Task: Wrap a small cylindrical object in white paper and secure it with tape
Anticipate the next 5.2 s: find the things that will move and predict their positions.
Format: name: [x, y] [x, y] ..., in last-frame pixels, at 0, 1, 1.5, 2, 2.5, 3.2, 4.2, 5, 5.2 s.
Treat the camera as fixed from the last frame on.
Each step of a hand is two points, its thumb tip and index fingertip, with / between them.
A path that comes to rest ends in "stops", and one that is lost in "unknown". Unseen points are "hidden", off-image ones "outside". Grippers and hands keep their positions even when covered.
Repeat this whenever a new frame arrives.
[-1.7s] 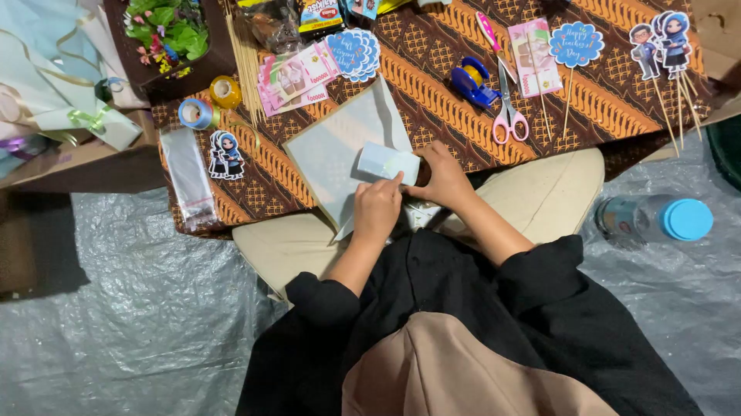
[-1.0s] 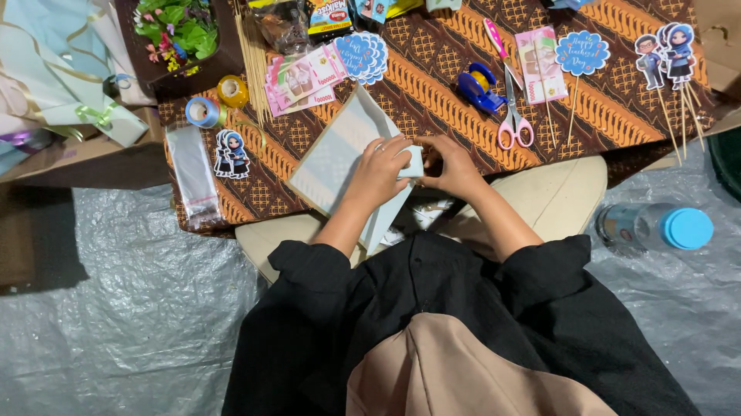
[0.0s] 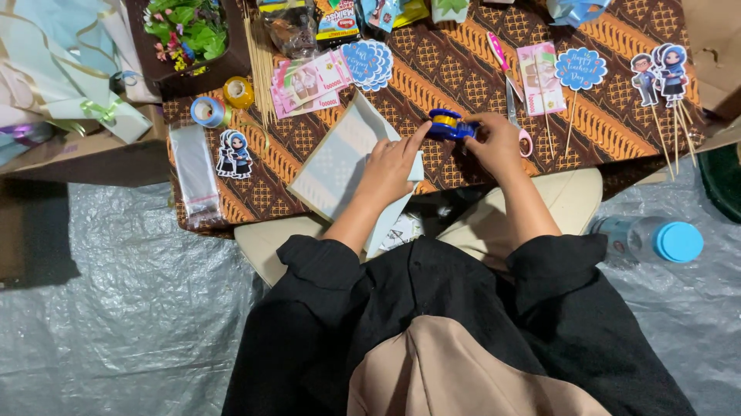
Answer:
blue tape dispenser: [450, 126] [434, 141] [432, 140] [436, 139] [438, 140] [437, 141] [443, 117] stops
left hand: [407, 184]/[427, 126] [413, 172]/[427, 156] [412, 170]/[425, 156] [414, 166]/[420, 156] [409, 168]/[420, 156] [414, 165]/[421, 156] [405, 175]/[415, 156] stops
right hand: [466, 141]/[467, 120] [448, 139]/[449, 135] [448, 137]/[448, 133] [462, 135]/[465, 125] [464, 134]/[470, 130] [465, 124]/[475, 126] [429, 178]/[438, 165] [416, 180]/[426, 177] [415, 180]/[428, 178]

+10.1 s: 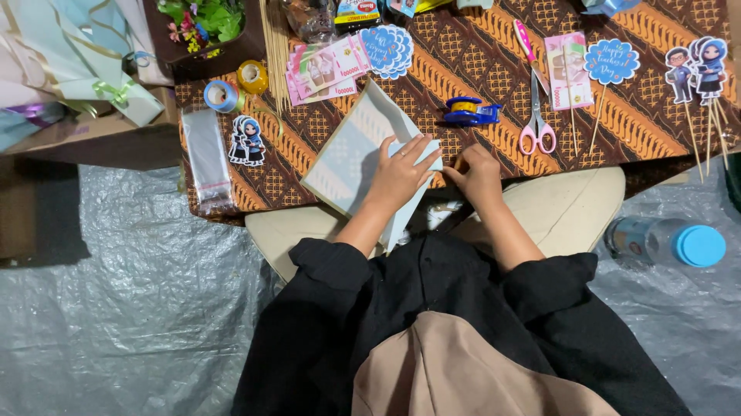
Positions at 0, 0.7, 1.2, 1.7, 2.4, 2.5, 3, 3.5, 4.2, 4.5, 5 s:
white wrapping paper with gold edge: [365, 156] [380, 143] [378, 148] [380, 136] [376, 137] stops
small pale blue cylindrical object: [426, 155] [414, 172] [394, 177] [399, 171] [397, 179] [399, 179] [398, 171] [396, 170] [395, 174] stops
left hand: [432, 170]/[441, 152] [414, 193]/[417, 132] [368, 165]/[382, 135] [377, 147]/[394, 124] [395, 160]/[393, 129] [396, 161]/[388, 125] [398, 160]/[399, 144] [395, 161]/[395, 144] [386, 159]/[388, 135] [364, 190]/[364, 177] [352, 145]/[347, 121]
right hand: [445, 169]/[460, 166] [421, 188]/[433, 157] [384, 167]/[380, 157] [396, 153]/[387, 145] [407, 200]/[406, 181] [409, 193]/[409, 182] [412, 178]/[412, 173] [410, 176]/[411, 172] [409, 174]/[408, 169] [407, 174]/[408, 170] [402, 182]/[389, 147]

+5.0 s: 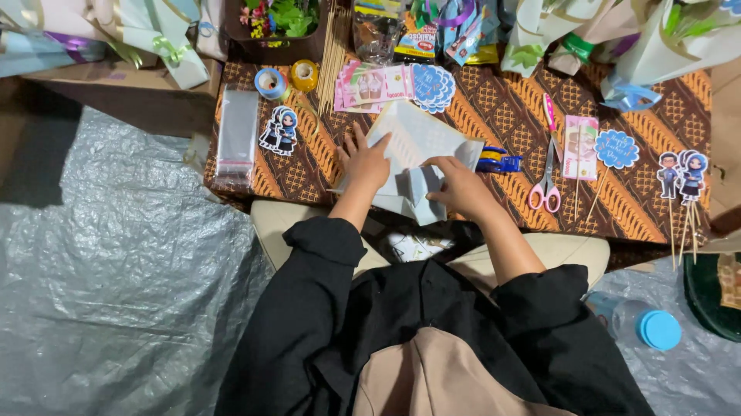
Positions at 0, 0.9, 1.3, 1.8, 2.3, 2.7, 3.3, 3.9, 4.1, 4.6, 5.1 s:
white wrapping paper with gold edge: [412, 154] [433, 142] [432, 142] [435, 143] [435, 141] [434, 144] [437, 146] [431, 145] [434, 142] stops
blue tape dispenser: [497, 161] [497, 161] [497, 161] [497, 161] [497, 161] [497, 161] [510, 156] [536, 145] [530, 150] stops
left hand: [388, 158]/[388, 136] [424, 141]/[430, 114] [426, 141]/[428, 113] [424, 141]/[422, 113] [420, 171]/[422, 168] [425, 196]/[425, 179] [433, 196]/[425, 179] [430, 192]/[424, 178] [427, 190]/[424, 176] [431, 182]/[415, 149] [434, 187]/[423, 157]
right hand: [429, 201]/[426, 166] [428, 187]/[415, 151] [427, 187]/[411, 161] [430, 191]/[413, 164] [429, 194]/[418, 148] [437, 185]/[446, 150] [516, 173]/[511, 155] [502, 158]/[508, 142] [436, 169]/[430, 146] [429, 175]/[422, 157] [430, 174]/[423, 156]

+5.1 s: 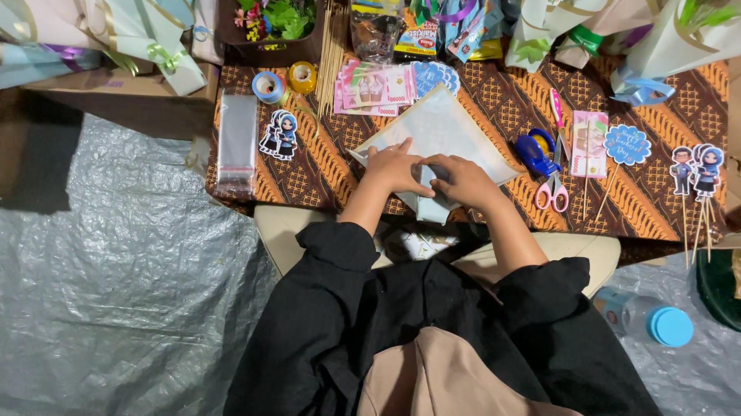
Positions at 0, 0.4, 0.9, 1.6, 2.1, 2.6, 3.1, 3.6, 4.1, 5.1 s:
blue tape dispenser: [536, 154] [536, 154] [536, 154] [536, 154] [536, 154] [536, 155] [490, 174] [483, 186] stops
left hand: [437, 196]/[426, 163] [436, 193]/[423, 164] [434, 190]/[423, 166] [432, 212]/[431, 164] [428, 212]/[442, 165] [439, 199]/[453, 173] [474, 198]/[466, 145] [471, 195]/[463, 168] [469, 194]/[464, 170] [468, 191]/[457, 172]
right hand: [433, 182]/[425, 164] [437, 181]/[426, 163] [441, 202]/[441, 191] [442, 204]/[445, 194] [443, 200]/[445, 188] [535, 174]/[550, 161] [501, 186]/[505, 169] [506, 190]/[507, 187] [510, 191]/[511, 190] [511, 190]/[518, 195]

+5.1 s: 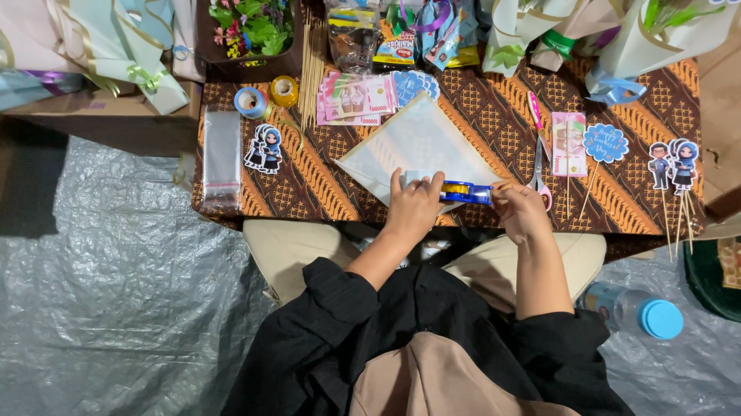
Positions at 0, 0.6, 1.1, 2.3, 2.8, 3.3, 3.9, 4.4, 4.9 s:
blue tape dispenser: [463, 192] [462, 188] [505, 144] stops
left hand: [451, 196]/[439, 178] [458, 202]/[438, 178] [416, 216]/[427, 180] [410, 211]/[418, 174] [408, 211]/[417, 175] [412, 205]/[417, 173] [411, 201]/[419, 177] [410, 196]/[421, 182] [412, 224]/[407, 207]
right hand: [493, 193]/[500, 198] [482, 182]/[507, 166] [534, 146]/[562, 138] [430, 202]/[426, 182] [425, 201]/[427, 181] [419, 199]/[434, 179] [436, 198]/[452, 182] [464, 211]/[467, 208] [441, 218]/[440, 207]

